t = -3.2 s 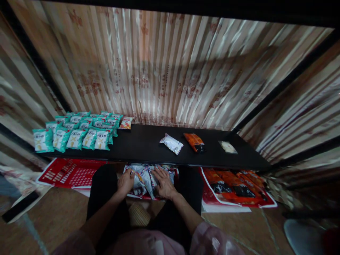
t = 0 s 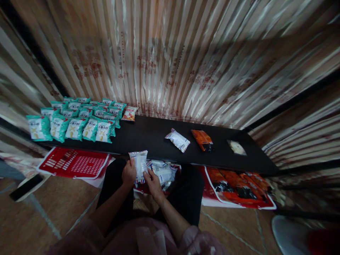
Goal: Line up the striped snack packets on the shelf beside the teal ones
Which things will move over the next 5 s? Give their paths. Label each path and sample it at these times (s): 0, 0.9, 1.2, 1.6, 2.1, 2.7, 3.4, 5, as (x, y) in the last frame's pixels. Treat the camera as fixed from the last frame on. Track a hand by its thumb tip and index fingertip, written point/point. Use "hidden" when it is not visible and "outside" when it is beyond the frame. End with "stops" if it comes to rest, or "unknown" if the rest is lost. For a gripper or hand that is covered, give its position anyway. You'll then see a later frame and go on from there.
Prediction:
left hand: (132, 159)/(135, 163) (135, 160)/(136, 160) (135, 161)/(138, 160) (138, 166)/(140, 160) (140, 168)/(140, 161) (137, 168)/(140, 163) (135, 169)/(139, 164) unknown
right hand: (145, 172)/(141, 167) (144, 173)/(141, 175) (144, 174)/(141, 176) (144, 173)/(141, 173) (143, 175)/(142, 172) (143, 176)/(141, 171) (144, 174)/(143, 175) (139, 166)/(135, 165)

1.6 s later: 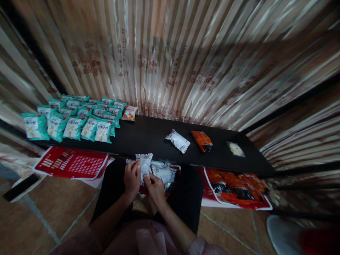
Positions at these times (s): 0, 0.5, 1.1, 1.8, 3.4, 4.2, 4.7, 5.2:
white snack packet with striped ends: (144, 168) (144, 168) (144, 170) (142, 172) (137, 171) (133, 180) (135, 180) (138, 171)
right hand: (145, 175)/(142, 174) (144, 177)/(142, 173) (144, 178)/(142, 173) (145, 175)/(143, 176) (140, 168)/(136, 166) (135, 174)/(132, 165) (138, 176)/(134, 164) (143, 165)/(143, 167)

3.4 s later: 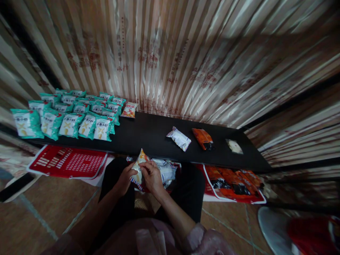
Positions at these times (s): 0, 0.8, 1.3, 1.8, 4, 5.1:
white snack packet with striped ends: (139, 170) (136, 179) (138, 179) (140, 170) (136, 142) (133, 128)
right hand: (142, 167)/(138, 165) (138, 174)/(134, 165) (141, 175)/(137, 163) (145, 164)/(145, 166) (136, 146)/(138, 146) (133, 132)/(134, 132)

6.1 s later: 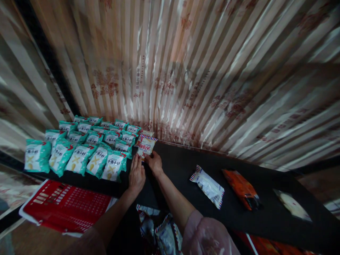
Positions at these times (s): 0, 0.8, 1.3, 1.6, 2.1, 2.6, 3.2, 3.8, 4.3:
left hand: (141, 166)/(142, 156) (141, 164)/(142, 154) (141, 165)/(143, 155) (142, 165)/(143, 155) (141, 166)/(143, 157) (147, 177)/(149, 170) (158, 197)/(160, 189) (177, 252)/(181, 240) (176, 250)/outside
right hand: (146, 155)/(147, 152) (145, 153)/(148, 147) (145, 152)/(148, 147) (145, 153)/(148, 148) (149, 158)/(153, 153) (154, 170)/(152, 165) (162, 192)/(156, 186) (199, 241)/(193, 228) (197, 244)/(195, 232)

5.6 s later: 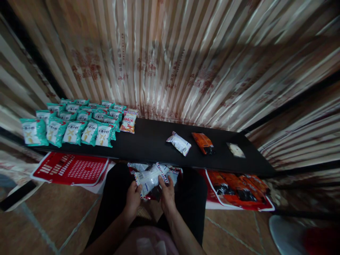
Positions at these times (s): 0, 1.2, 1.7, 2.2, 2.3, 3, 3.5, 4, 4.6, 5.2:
white snack packet with striped ends: (151, 179) (147, 173) (144, 171) (140, 172) (139, 172) (135, 177) (134, 176) (132, 175) (131, 177) (133, 179)
left hand: (143, 184)/(142, 184) (139, 180)/(139, 183) (140, 175)/(137, 176) (136, 174)/(133, 175) (135, 174)/(132, 175) (129, 175)/(127, 177) (129, 170)/(128, 170) (131, 173)/(129, 171) (129, 175)/(124, 174) (129, 177)/(126, 173)
right hand: (162, 176)/(165, 173) (150, 172)/(152, 173) (146, 170)/(146, 171) (145, 173)/(142, 176) (146, 173)/(145, 174) (145, 174)/(144, 173) (141, 177)/(142, 176) (136, 178)/(139, 175) (139, 173)/(136, 175) (137, 170)/(134, 174)

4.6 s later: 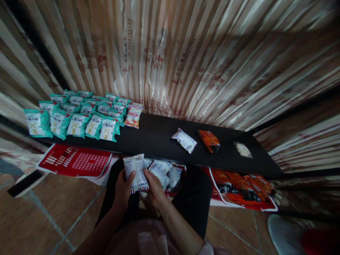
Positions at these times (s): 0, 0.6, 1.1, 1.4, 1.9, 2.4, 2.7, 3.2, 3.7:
white snack packet with striped ends: (137, 173) (139, 175) (140, 175) (140, 174) (140, 173) (137, 172) (133, 169) (127, 169) (124, 174)
left hand: (134, 171)/(129, 169) (135, 173)/(131, 169) (138, 177)/(142, 169) (142, 181)/(141, 168) (150, 189)/(141, 167) (143, 182)/(137, 166) (135, 177)/(132, 164) (123, 165)/(127, 162) (126, 162)/(131, 169)
right hand: (145, 169)/(141, 171) (143, 167)/(140, 170) (142, 166)/(140, 173) (141, 166)/(139, 174) (142, 163)/(144, 175) (142, 162)/(142, 173) (138, 164)/(135, 165) (134, 167)/(136, 157) (133, 173)/(132, 153)

